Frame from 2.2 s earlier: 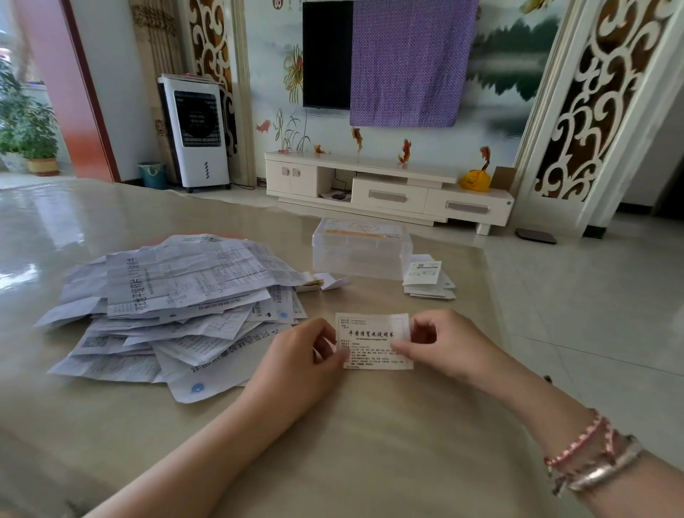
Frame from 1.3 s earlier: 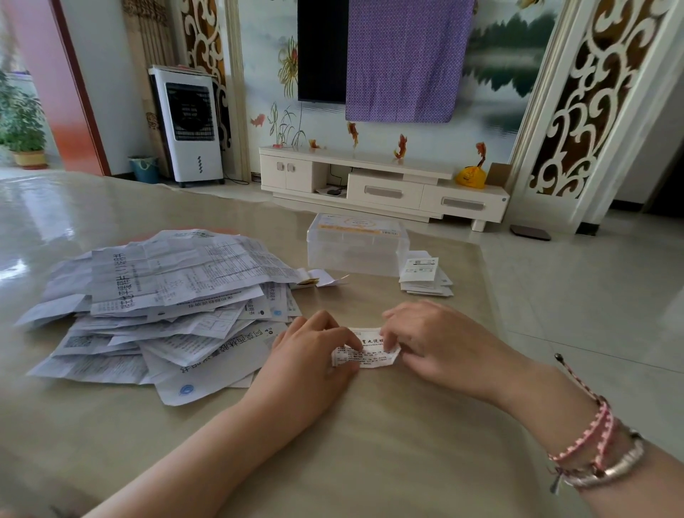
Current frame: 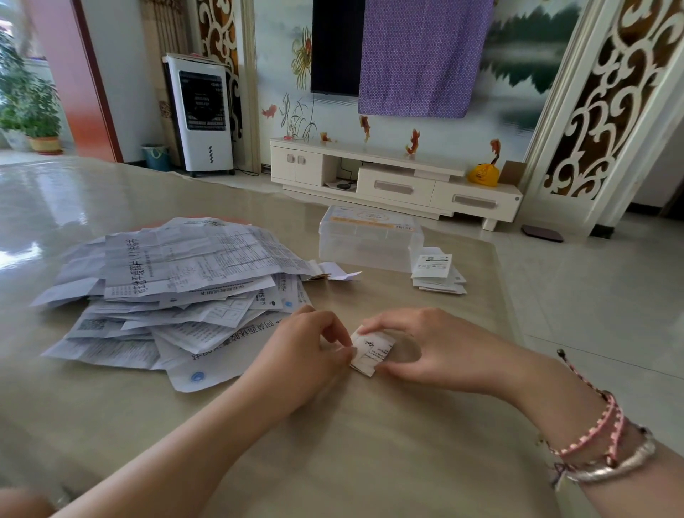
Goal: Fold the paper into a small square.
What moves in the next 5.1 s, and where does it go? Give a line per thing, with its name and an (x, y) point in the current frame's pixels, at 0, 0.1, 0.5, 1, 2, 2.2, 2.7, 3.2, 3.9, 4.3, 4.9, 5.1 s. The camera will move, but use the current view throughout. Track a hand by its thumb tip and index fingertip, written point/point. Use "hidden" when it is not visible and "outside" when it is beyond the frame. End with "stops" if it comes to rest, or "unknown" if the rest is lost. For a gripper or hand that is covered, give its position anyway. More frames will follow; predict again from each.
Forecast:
small cream printed leaflet: (370, 350) (367, 348) (366, 346) (392, 278) hidden hidden hidden (379, 272) stops
large white printed leaflet: (188, 257) (188, 257) (188, 257) (188, 257) (222, 228) (272, 188) (382, 291) (378, 304) (380, 304) (398, 355) (362, 344) (364, 349)
left hand: (353, 343)/(352, 340) (358, 351)/(350, 340) (359, 351)/(348, 327) (299, 273)/(298, 270) (222, 244)/(226, 218) (251, 245)/(278, 209) (341, 343)/(364, 347) (381, 342)/(403, 339) (334, 339)/(351, 313) (336, 367)/(353, 363) (330, 357)/(280, 282) (334, 355)/(299, 275)
right hand: (374, 361)/(357, 329) (368, 352)/(366, 314) (373, 334)/(377, 321) (414, 283)/(398, 282) (330, 266)/(314, 280) (381, 215)/(322, 245) (439, 275)/(421, 282) (458, 269)/(422, 302) (445, 319)/(424, 287) (442, 343)/(438, 349) (420, 343)/(454, 354) (420, 343)/(453, 342)

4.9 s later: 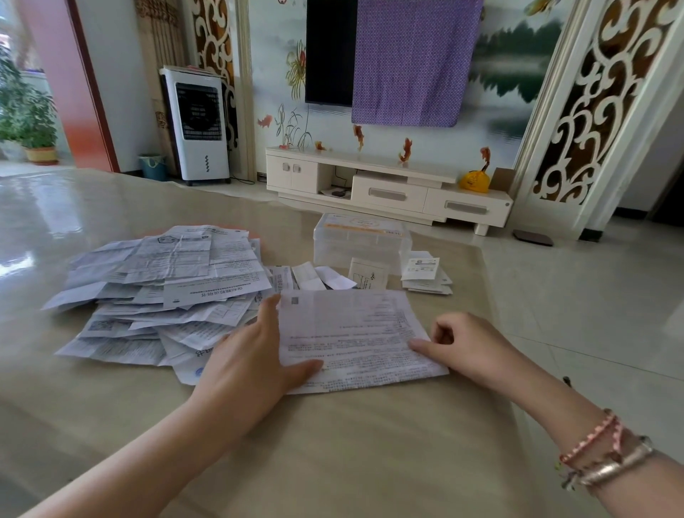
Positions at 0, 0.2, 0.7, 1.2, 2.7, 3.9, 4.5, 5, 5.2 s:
large white printed leaflet: (353, 340) (355, 344) (361, 347) (362, 347) (356, 344) (355, 351) (364, 336) (370, 262) (368, 278)
left hand: (323, 352)/(277, 284) (327, 350)/(295, 278) (355, 388)/(341, 334) (330, 344)/(328, 307) (343, 344)/(330, 286) (349, 344)/(337, 318) (342, 320)/(337, 302) (258, 277)/(256, 266) (251, 280)/(243, 262)
right hand: (407, 340)/(438, 349) (407, 339)/(437, 338) (402, 386)/(382, 345) (407, 336)/(416, 341) (375, 355)/(382, 321) (366, 342)/(366, 317) (383, 333)/(353, 326) (398, 274)/(386, 267) (384, 278)/(376, 278)

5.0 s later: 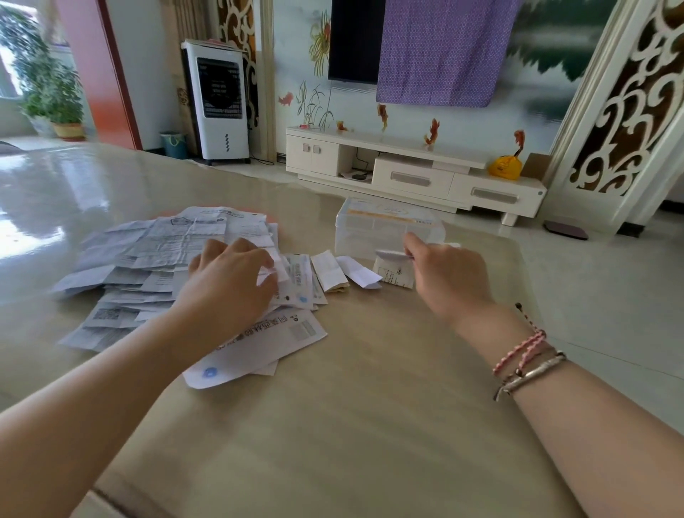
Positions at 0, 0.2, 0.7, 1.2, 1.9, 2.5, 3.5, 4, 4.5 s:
large white printed leaflet: (398, 254) (393, 271) stops
small white leaflet with hexagon logo: (184, 234) (184, 234) (184, 234) (174, 240) (289, 273) (393, 340) (394, 347) (394, 344) (396, 352)
left hand: (274, 267)/(272, 254) (267, 270)/(259, 248) (261, 274)/(243, 242) (210, 282)/(203, 256) (280, 293)/(281, 290) (353, 352)/(353, 352) (377, 340)/(367, 298) (391, 354)/(391, 337) (374, 337)/(363, 326)
right hand: (428, 269)/(415, 261) (411, 272)/(402, 272) (411, 269)/(397, 240) (331, 303)/(313, 282) (329, 315)/(330, 250) (406, 366)/(395, 364) (419, 350)/(435, 320) (424, 354)/(408, 350) (413, 338)/(433, 347)

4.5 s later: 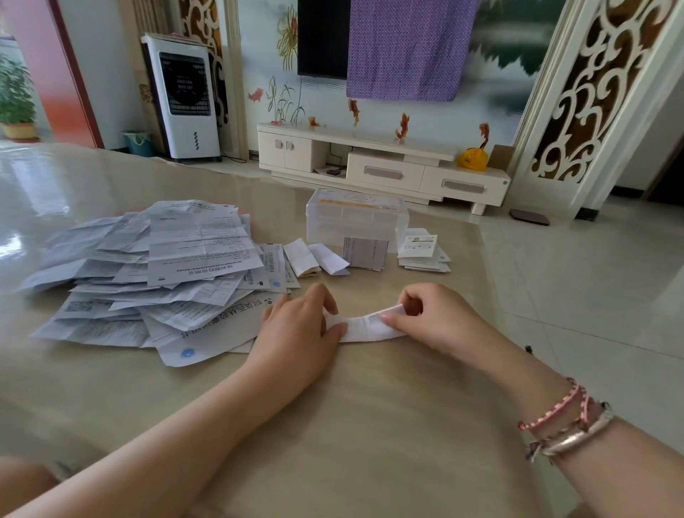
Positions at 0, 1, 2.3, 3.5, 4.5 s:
small white leaflet with hexagon logo: (366, 326) (364, 326) (361, 287) hidden hidden
medium white creased leaflet: (199, 245) (199, 245) (199, 245) (199, 245) (293, 278)
left hand: (344, 313)/(334, 304) (352, 324)/(361, 314) (327, 291)/(330, 276) (228, 264)/(223, 241) (277, 306)/(280, 322)
right hand: (381, 312)/(399, 319) (411, 333)/(376, 331) (393, 285)/(392, 295) (341, 272)/(335, 282) (336, 295)/(326, 262)

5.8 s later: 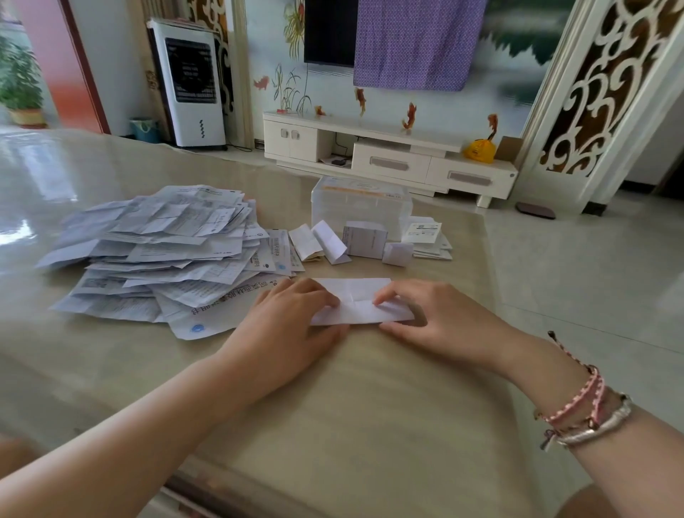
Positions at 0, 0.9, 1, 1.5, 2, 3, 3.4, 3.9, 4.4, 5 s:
medium white creased leaflet: (358, 300) (364, 314) (368, 312) (353, 312) (338, 312) (441, 260) (427, 259) stops
left hand: (346, 319)/(347, 293) (332, 311)/(343, 305) (337, 313)/(344, 311) (338, 310)/(334, 287) (325, 300)/(322, 281) (350, 271)/(352, 262) (340, 275)/(343, 267) (325, 269)/(331, 263) (190, 230)/(203, 225) (237, 251)/(230, 234)
right hand: (383, 323)/(377, 305) (389, 316)/(381, 292) (388, 326)/(375, 300) (377, 313)/(371, 305) (343, 315)/(344, 278) (455, 258)/(458, 252) (435, 249)/(434, 253) (414, 236)/(421, 234) (293, 247)/(293, 250) (281, 278)/(277, 279)

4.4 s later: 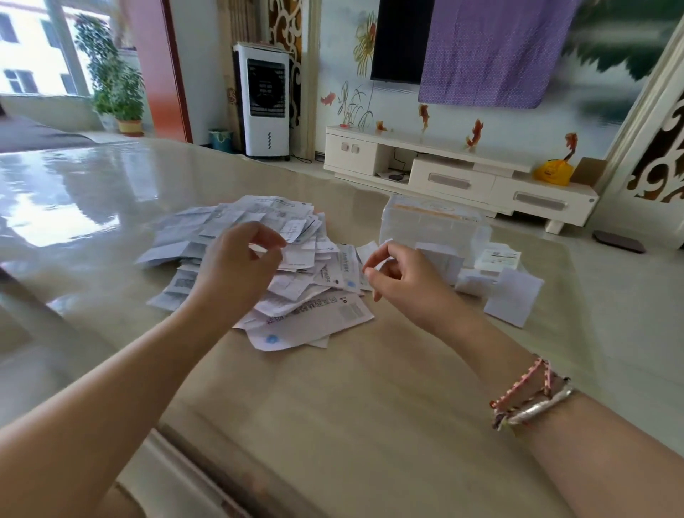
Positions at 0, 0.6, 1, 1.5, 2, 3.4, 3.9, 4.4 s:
small white paper slip: (278, 222) (269, 230) (296, 239) (442, 299) (440, 341) (442, 339) (441, 339) (445, 342)
left hand: (271, 242)/(282, 238) (310, 265)/(302, 247) (310, 257)/(319, 259) (406, 336)/(398, 312) (421, 344)/(412, 301) (421, 323)/(419, 290) (426, 326)/(418, 311) (431, 322)/(422, 318)
right hand: (366, 267)/(366, 270) (352, 298)/(348, 298) (375, 280)/(373, 275) (447, 324)/(436, 302) (459, 343)/(462, 335) (465, 336)/(464, 311) (445, 333)/(452, 326) (434, 338)/(452, 307)

